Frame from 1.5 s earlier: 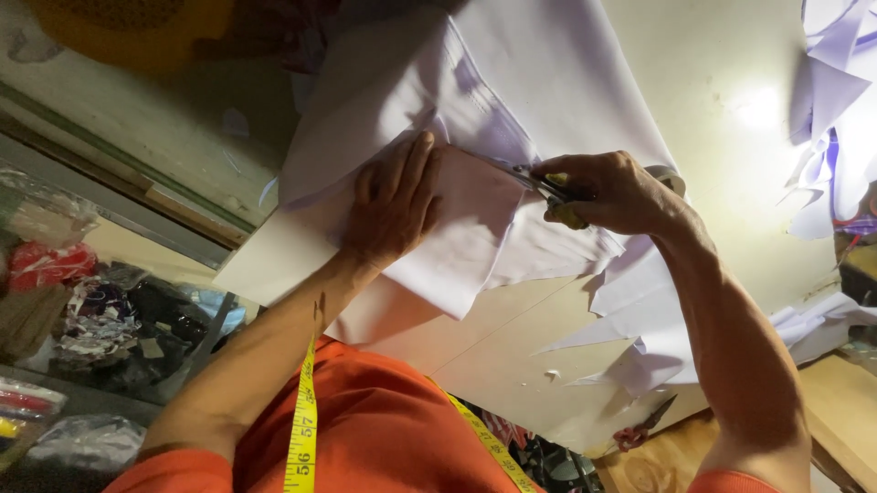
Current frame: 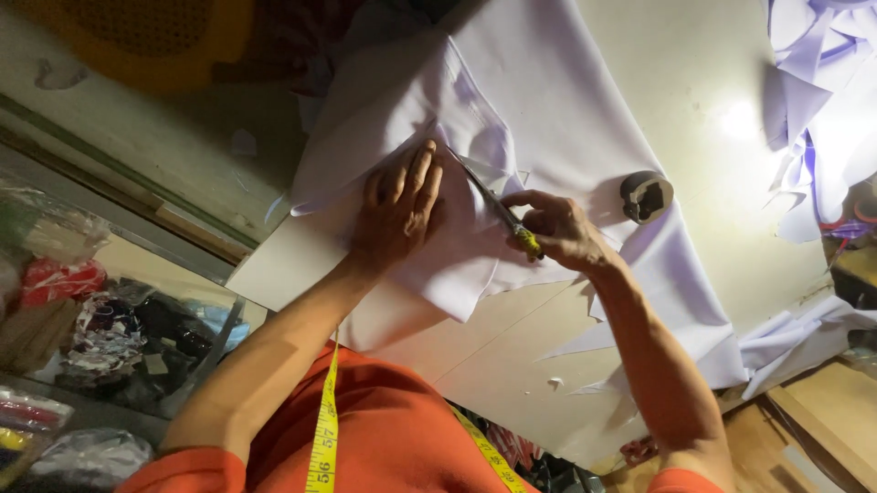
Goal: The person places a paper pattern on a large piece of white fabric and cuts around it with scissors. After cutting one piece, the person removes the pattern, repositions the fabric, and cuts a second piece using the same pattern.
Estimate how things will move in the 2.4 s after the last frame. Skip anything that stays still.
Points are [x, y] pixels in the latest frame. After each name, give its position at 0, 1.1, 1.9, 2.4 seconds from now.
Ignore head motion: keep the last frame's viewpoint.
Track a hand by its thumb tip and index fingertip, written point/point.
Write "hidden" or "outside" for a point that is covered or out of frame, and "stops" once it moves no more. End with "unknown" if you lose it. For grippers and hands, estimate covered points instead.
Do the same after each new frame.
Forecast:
scissors with yellow-wrapped handle: [504, 215] [481, 227] [473, 216] [477, 219]
right hand: [513, 244]/[500, 204] [481, 245]/[476, 213] [473, 231]/[467, 198] [477, 236]/[471, 204]

